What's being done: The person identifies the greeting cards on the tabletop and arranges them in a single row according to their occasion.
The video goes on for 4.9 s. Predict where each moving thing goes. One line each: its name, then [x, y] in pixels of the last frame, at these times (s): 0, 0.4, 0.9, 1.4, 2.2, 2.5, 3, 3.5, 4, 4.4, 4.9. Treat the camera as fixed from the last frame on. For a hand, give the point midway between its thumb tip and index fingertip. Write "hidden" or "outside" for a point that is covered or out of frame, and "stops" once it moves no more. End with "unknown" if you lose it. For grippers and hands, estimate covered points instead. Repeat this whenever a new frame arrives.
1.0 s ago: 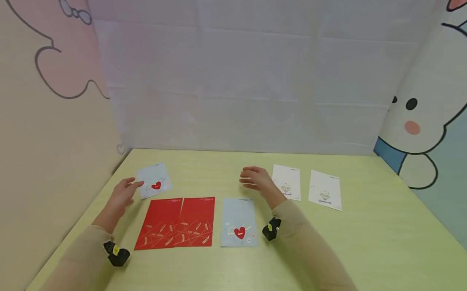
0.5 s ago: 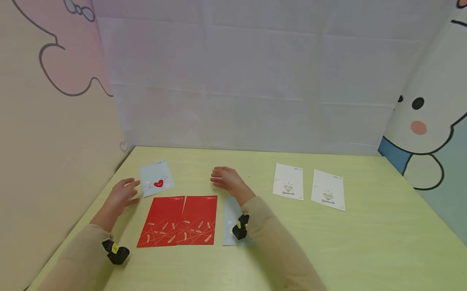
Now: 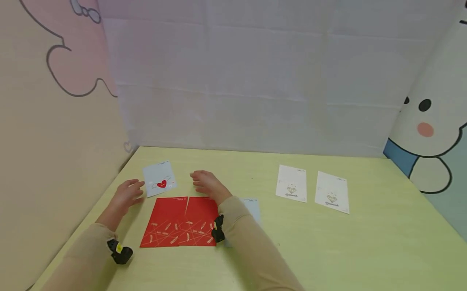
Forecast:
light blue greeting card with red heart: [160, 179] [160, 179] [160, 179] [161, 179] [162, 178] [163, 176] [173, 169] [186, 166] [198, 167] [210, 168] [223, 174]
left hand: [139, 182] [139, 182] [141, 183] [143, 183] [146, 183] [149, 181] [158, 176] [171, 174] [182, 173] [194, 176] [206, 180]
right hand: [191, 173] [185, 174] [180, 176] [178, 178] [178, 180] [179, 180] [189, 174] [198, 171] [211, 173] [223, 176] [236, 182]

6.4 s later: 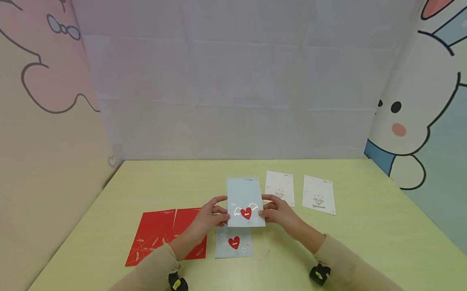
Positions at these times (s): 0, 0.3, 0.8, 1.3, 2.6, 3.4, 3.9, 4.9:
light blue greeting card with red heart: [245, 202] [255, 208] [268, 216] [272, 224] [269, 230] stops
left hand: [228, 206] [237, 211] [251, 220] [255, 226] [253, 231] [251, 232] [253, 220] [258, 190]
right hand: [258, 205] [269, 207] [283, 211] [286, 217] [282, 223] [282, 224] [294, 206] [311, 185]

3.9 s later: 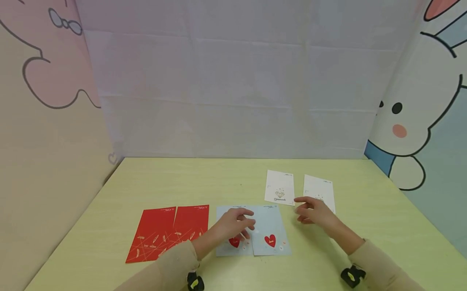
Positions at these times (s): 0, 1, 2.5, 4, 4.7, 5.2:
white greeting card with gold diamond: [279, 188] [279, 188] [281, 187] [288, 189] [304, 203] [310, 214]
left hand: [254, 219] [259, 189] [270, 188] [274, 193] [289, 210] [295, 215]
right hand: [295, 206] [311, 185] [300, 187] [302, 192] [318, 205] [325, 214]

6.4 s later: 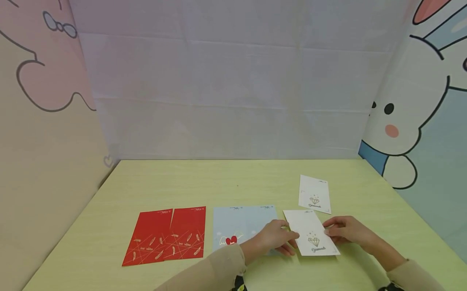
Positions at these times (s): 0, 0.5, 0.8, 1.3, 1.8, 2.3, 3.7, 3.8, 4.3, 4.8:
left hand: [293, 230] [296, 230] [295, 228] [294, 227] [293, 225] [292, 225] [286, 190] [287, 190] [293, 186] [302, 188]
right hand: [323, 230] [321, 227] [320, 226] [321, 226] [321, 226] [320, 226] [343, 192] [343, 192] [342, 192] [338, 192]

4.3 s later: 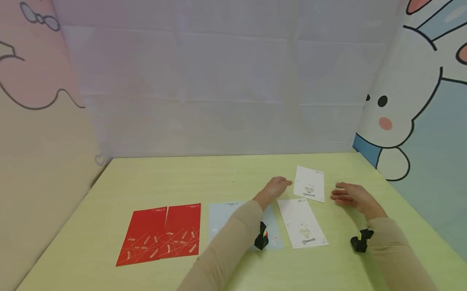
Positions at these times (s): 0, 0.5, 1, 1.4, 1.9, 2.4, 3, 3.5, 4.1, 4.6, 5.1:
white greeting card with gold diamond: [309, 184] [309, 183] [309, 184] [310, 183] [310, 182] [312, 181] [315, 185] [322, 192] [329, 203] [335, 211] [336, 215]
left hand: [288, 181] [297, 183] [295, 183] [295, 183] [295, 186] [295, 187] [302, 192] [307, 196] [316, 208] [322, 216] [323, 219]
right hand: [336, 186] [333, 186] [329, 186] [328, 188] [323, 188] [326, 187] [332, 190] [338, 196] [346, 206] [352, 215] [352, 219]

